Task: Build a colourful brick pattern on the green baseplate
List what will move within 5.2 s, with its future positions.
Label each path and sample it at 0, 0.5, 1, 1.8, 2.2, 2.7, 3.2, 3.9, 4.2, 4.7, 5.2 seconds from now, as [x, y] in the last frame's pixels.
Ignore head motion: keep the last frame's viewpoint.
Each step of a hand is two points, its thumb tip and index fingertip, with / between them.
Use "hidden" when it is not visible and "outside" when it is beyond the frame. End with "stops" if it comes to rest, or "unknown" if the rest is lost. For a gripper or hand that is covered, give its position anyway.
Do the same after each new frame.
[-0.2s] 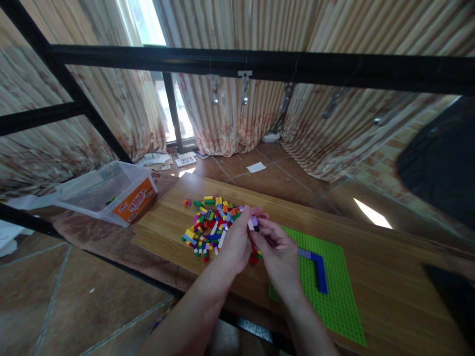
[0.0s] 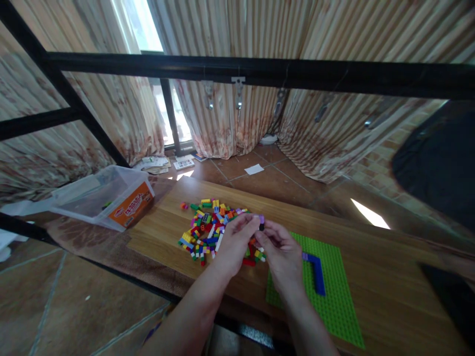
small purple brick: [261, 220] [264, 223] [264, 224] [271, 230] [273, 232] [265, 236] [248, 236] [248, 236] hidden hidden hidden
white and pale blue brick piece: [251, 226] [262, 222] [260, 224] [266, 231] [254, 232] hidden hidden hidden hidden hidden hidden
yellow brick: hidden hidden hidden hidden hidden hidden hidden hidden hidden [239, 227] [310, 265]
left hand: [260, 217]/[261, 218] [267, 224]/[267, 226] [269, 225]/[270, 231] [273, 234]/[279, 239] [257, 226]/[259, 229] [221, 226]/[224, 232] [229, 235]/[232, 230] [183, 233]/[186, 225] [189, 241]/[187, 234] [242, 236]/[235, 237] [312, 266]/[310, 265]
right hand: [257, 232]/[260, 222] [266, 232]/[267, 220] [266, 233]/[267, 222] [271, 225]/[267, 230] [276, 227]/[270, 225] [264, 237]/[260, 230] [253, 241]/[254, 229] [260, 236]/[257, 233] [253, 242]/[247, 239] [262, 253]/[255, 243] [312, 271]/[304, 262]

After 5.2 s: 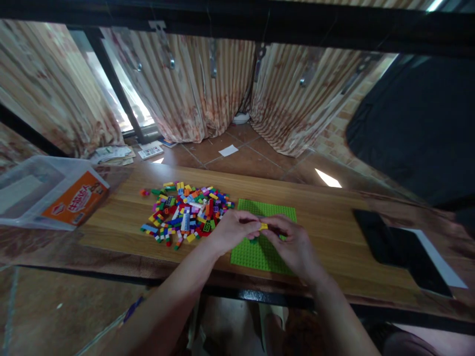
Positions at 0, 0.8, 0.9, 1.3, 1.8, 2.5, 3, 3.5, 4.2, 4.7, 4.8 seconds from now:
yellow brick: [263, 226] [262, 242] stops
left hand: [264, 227]/[264, 227] [249, 237]/[247, 238] [250, 238]/[247, 238] [251, 236]/[248, 238] [258, 237]/[248, 235] [262, 235]/[250, 233] [268, 242]/[249, 228] [259, 230]/[247, 224] [161, 176]/[163, 183] [185, 202]/[191, 206] [190, 203]/[197, 207]
right hand: [263, 231]/[258, 225] [267, 246]/[261, 243] [266, 247]/[261, 243] [266, 243]/[260, 244] [265, 242]/[258, 242] [292, 227]/[290, 221] [288, 223]/[288, 220] [257, 219]/[256, 215] [229, 223]/[227, 222] [225, 219]/[223, 213] [221, 218]/[219, 210]

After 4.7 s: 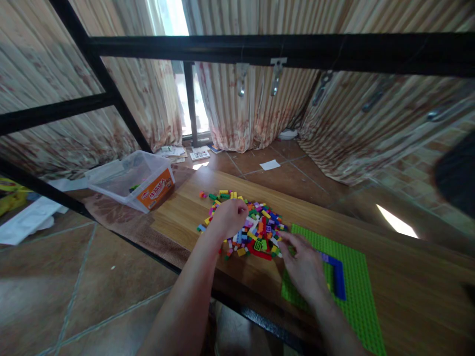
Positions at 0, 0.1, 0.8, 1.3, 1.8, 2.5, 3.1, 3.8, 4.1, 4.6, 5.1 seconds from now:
small purple brick: [268, 231] [268, 231] [268, 232] [342, 244] [346, 269] [341, 286] hidden hidden hidden [335, 290] [335, 290]
left hand: [244, 212]/[247, 217] [248, 215]/[252, 220] [251, 213]/[250, 217] [290, 230]/[293, 232] [348, 261]/[343, 275] [322, 273]/[331, 271] [322, 282]/[334, 275] [326, 279]/[325, 258] [325, 281]/[324, 258] [301, 240]/[302, 234] [321, 253]/[321, 244]
right hand: [281, 242]/[277, 234] [276, 239]/[273, 229] [266, 233]/[262, 229] [335, 245]/[332, 239] [350, 275]/[343, 264] [343, 288]/[335, 276] [338, 288]/[325, 271] [334, 285]/[321, 271] [333, 287]/[319, 273] [373, 266]/[366, 261] [314, 257]/[319, 237]

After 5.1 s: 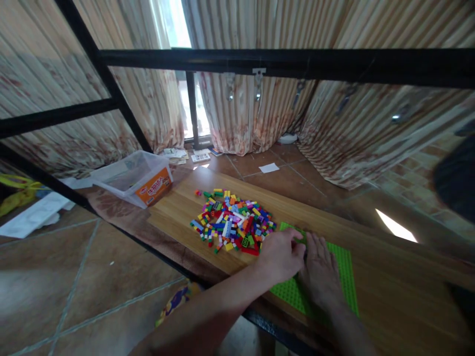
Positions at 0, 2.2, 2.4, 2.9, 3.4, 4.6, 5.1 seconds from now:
red brick: hidden hidden hidden hidden hidden [289, 235] [274, 216]
small orange brick: hidden hidden hidden [245, 225] hidden [308, 233] hidden
left hand: [303, 247]/[305, 240] [319, 267]/[327, 261] [319, 260]/[327, 254] [316, 247]/[329, 246] [287, 217]/[291, 210] [295, 227]/[291, 227] [273, 223]/[280, 212]

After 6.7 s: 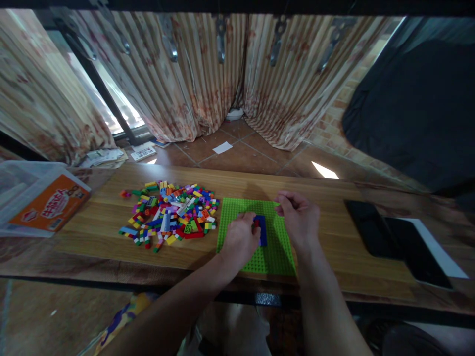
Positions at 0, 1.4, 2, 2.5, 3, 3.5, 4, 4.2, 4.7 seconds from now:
red brick: hidden hidden hidden [193, 238] [193, 238] [194, 239] [237, 211] [251, 214] [250, 227]
left hand: [256, 228]/[258, 216] [257, 229]/[262, 231] [252, 219]/[259, 221] [201, 193]/[207, 193] [167, 178]/[172, 178] [168, 179]/[173, 179] [208, 203]/[215, 205] [232, 222]/[240, 222] [244, 236]/[254, 241]
right hand: [280, 195]/[276, 194] [267, 221]/[263, 221] [272, 215]/[267, 215] [277, 199]/[276, 200] [205, 235]/[200, 236] [192, 240]/[192, 244] [238, 216]/[240, 217] [254, 220]/[254, 220] [256, 233]/[255, 236]

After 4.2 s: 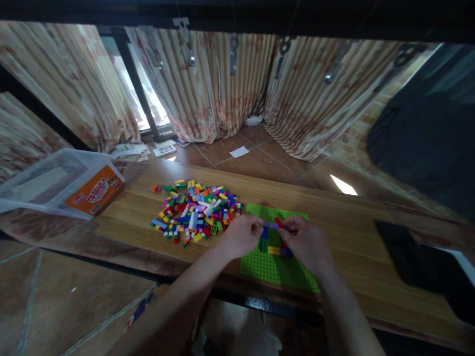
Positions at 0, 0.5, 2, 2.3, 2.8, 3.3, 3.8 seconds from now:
red brick: [279, 222] [277, 235] [281, 241] stops
left hand: [261, 228]/[267, 229] [272, 243]/[281, 249] [278, 252]/[279, 261] [278, 252]/[281, 263] [278, 246]/[276, 243] [281, 242]/[280, 245] [280, 242]/[278, 245]
right hand: [281, 228]/[281, 228] [282, 242]/[281, 245] [282, 233]/[288, 237] [284, 230]/[288, 239] [284, 227]/[289, 237] [290, 222]/[291, 237] [288, 223]/[290, 237]

